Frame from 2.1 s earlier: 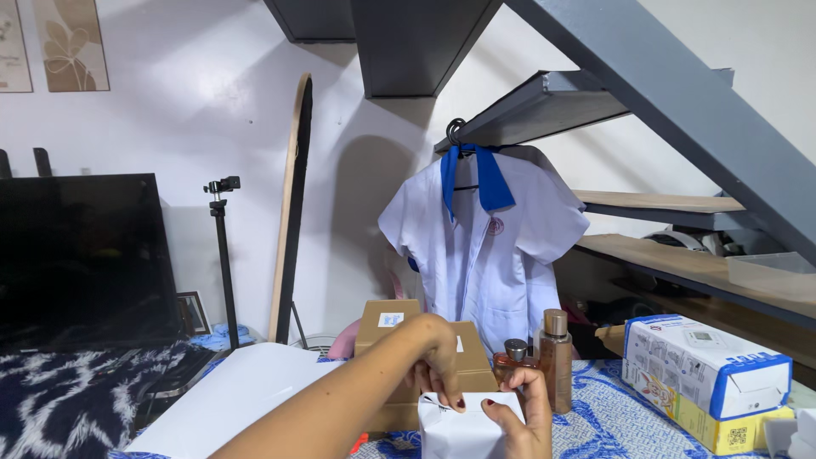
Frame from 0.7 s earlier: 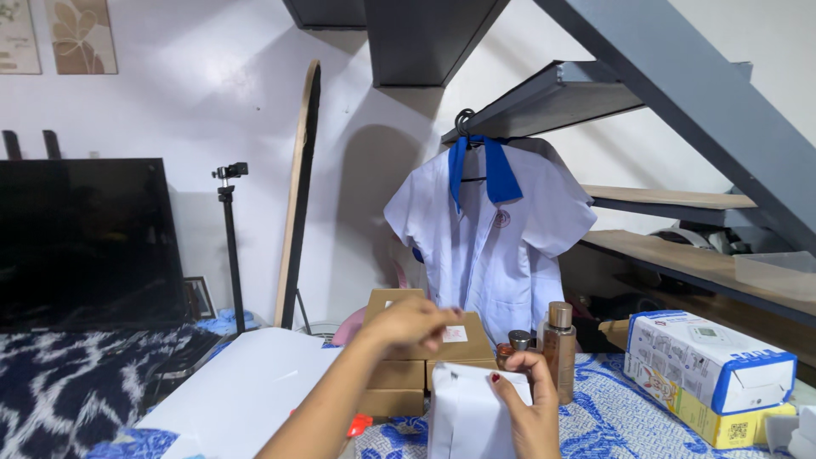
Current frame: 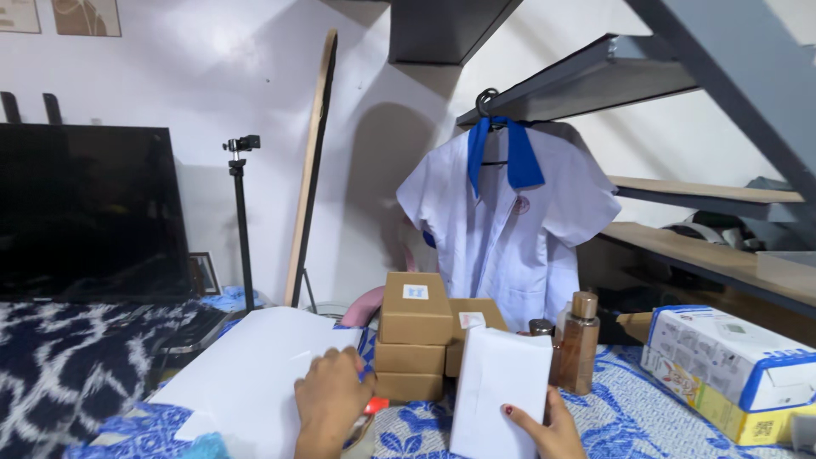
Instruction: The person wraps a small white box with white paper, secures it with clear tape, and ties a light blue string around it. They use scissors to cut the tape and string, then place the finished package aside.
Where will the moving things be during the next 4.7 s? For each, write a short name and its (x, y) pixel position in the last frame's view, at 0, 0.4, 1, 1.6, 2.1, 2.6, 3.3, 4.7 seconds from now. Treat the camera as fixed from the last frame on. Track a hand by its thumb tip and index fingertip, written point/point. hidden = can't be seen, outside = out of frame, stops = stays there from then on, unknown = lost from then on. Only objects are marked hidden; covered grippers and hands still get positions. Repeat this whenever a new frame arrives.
white paper-wrapped box: (501, 394) (498, 394) (490, 393) (506, 367) stops
roll of clear tape: (361, 435) (361, 435) (361, 435) (374, 429) (495, 415) (505, 416) (510, 411) (532, 407)
left hand: (367, 375)/(354, 372) (371, 447)/(366, 391) (337, 370)/(328, 353) (391, 399)/(372, 382) (490, 399)/(495, 370) (516, 445)/(501, 377) (513, 440)/(499, 371) (515, 434)/(503, 398)
right hand: (510, 409)/(526, 387) (513, 411)/(541, 392) (524, 404)/(556, 371) (508, 407)/(518, 382) (514, 410)/(510, 397) (518, 416)/(513, 385) (524, 404)/(509, 404) (553, 394)/(553, 387)

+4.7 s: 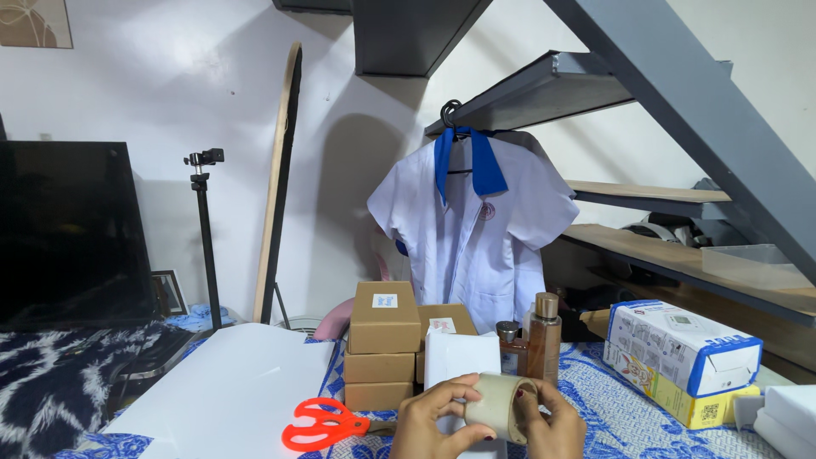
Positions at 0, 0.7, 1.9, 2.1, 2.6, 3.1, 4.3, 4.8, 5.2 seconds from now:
roll of clear tape: (501, 407) (509, 410) hidden hidden hidden hidden (463, 456) stops
left hand: (487, 434)/(475, 398) (476, 418)/(477, 399) (424, 379)/(429, 374) (429, 390)/(435, 385) (448, 404)/(454, 401) (448, 396)/(454, 389) (445, 402)/(456, 397) (458, 412)/(461, 410) (461, 423)/(461, 424)

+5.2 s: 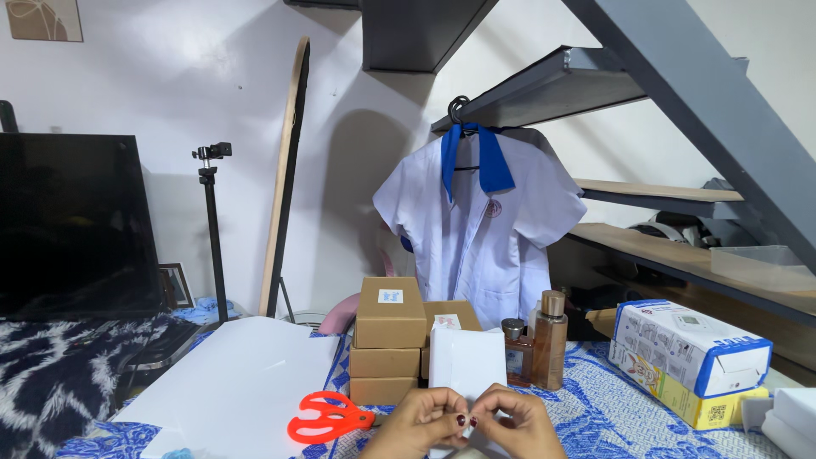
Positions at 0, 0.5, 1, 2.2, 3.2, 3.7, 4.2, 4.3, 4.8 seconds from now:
white paper-wrapped box: (468, 375) (468, 375) (468, 375) (467, 388) (473, 394) (472, 406) (466, 408) stops
left hand: (464, 419)/(464, 420) (468, 416)/(465, 414) (463, 407)/(461, 406) (435, 391)/(402, 352) (438, 383)/(382, 316) (445, 390)/(404, 324) (446, 383)/(419, 321) (445, 386)/(417, 320) (426, 383)/(417, 321)
right hand: (476, 418)/(475, 417) (480, 416)/(481, 417) (483, 412)/(484, 413) (495, 402)/(521, 390) (483, 413)/(498, 380) (480, 422)/(484, 386) (475, 425)/(458, 400) (479, 427)/(460, 397) (475, 428)/(452, 406)

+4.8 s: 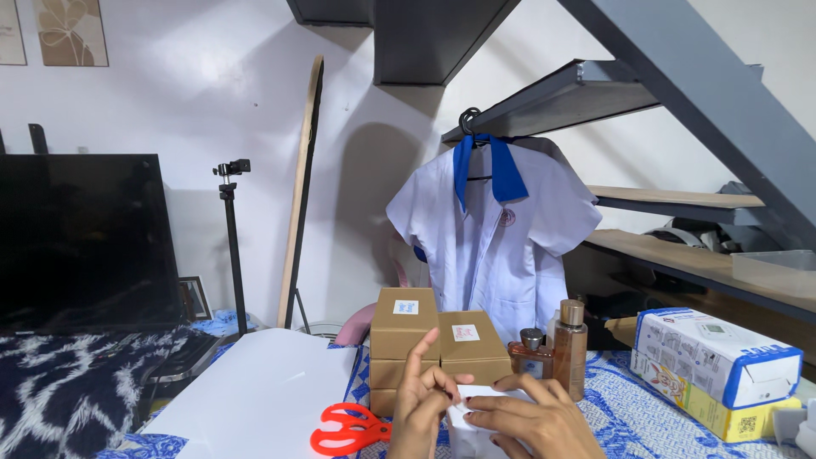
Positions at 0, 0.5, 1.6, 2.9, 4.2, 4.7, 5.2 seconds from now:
white paper-wrapped box: (488, 423) (489, 421) (488, 416) (495, 412) (514, 407) (523, 397) (558, 435)
roll of clear tape: outside outside outside outside outside outside (471, 429)
left hand: (445, 393)/(434, 330) (450, 394)/(425, 345) (459, 392)/(427, 353) (473, 393)/(469, 361) (464, 384)/(450, 367) (458, 445)/(468, 425) (458, 402)/(462, 382)
right hand: (495, 440)/(471, 417) (500, 442)/(471, 415) (499, 435)/(470, 409) (536, 411)/(531, 402) (584, 384)/(592, 385) (568, 392)/(589, 382) (485, 424)/(483, 404)

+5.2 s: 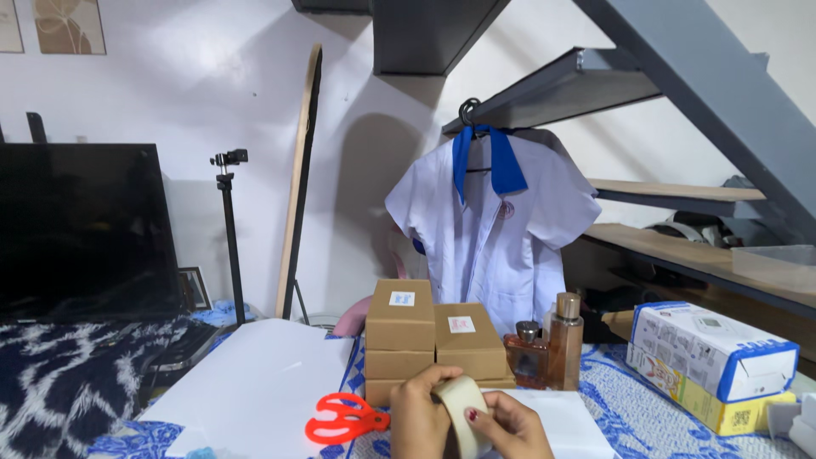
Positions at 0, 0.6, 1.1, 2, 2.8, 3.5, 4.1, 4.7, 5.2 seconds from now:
roll of clear tape: (462, 416) (498, 387) (459, 417) (467, 416) (495, 437) (506, 444) (503, 440) (512, 413) (493, 423)
left hand: (449, 390)/(454, 371) (464, 403)/(470, 399) (427, 397)/(433, 376) (441, 398)/(447, 382) (498, 429)/(505, 413) (506, 421)/(490, 419) (499, 426)/(493, 417) (473, 406)/(472, 415) (470, 395)/(478, 397)
right hand: (476, 412)/(475, 392) (526, 393)/(508, 369) (494, 425)/(484, 421) (472, 439)/(477, 381) (533, 435)/(489, 393) (538, 442)/(485, 379) (536, 443)/(479, 384) (532, 398)/(521, 376) (512, 411)/(512, 395)

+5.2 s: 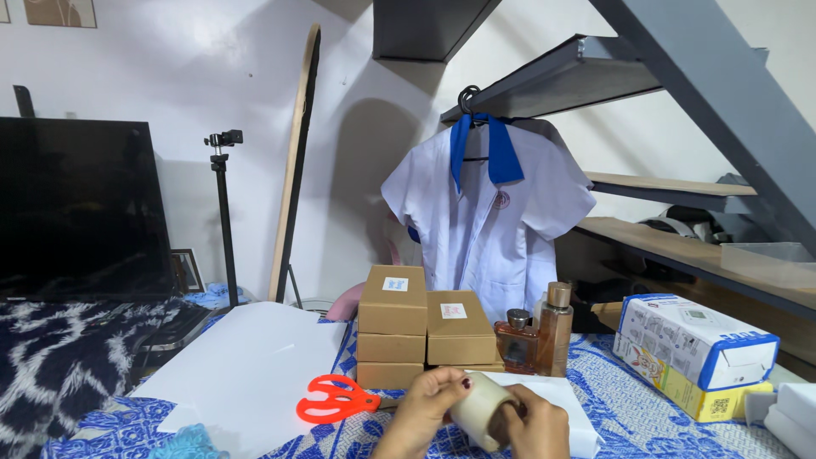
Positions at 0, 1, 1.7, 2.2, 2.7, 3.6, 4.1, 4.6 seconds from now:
left hand: (464, 384)/(471, 387) (475, 390)/(484, 399) (468, 390)/(481, 382) (476, 406)/(494, 393) (454, 377)/(464, 375) (484, 413)/(496, 401) (489, 419)/(501, 399) (478, 409)/(488, 393)
right hand: (505, 401)/(505, 385) (502, 403)/(497, 384) (501, 402)/(507, 378) (506, 406)/(499, 378) (511, 402)/(504, 375) (502, 400)/(498, 368) (503, 400)/(499, 367) (499, 414)/(482, 367)

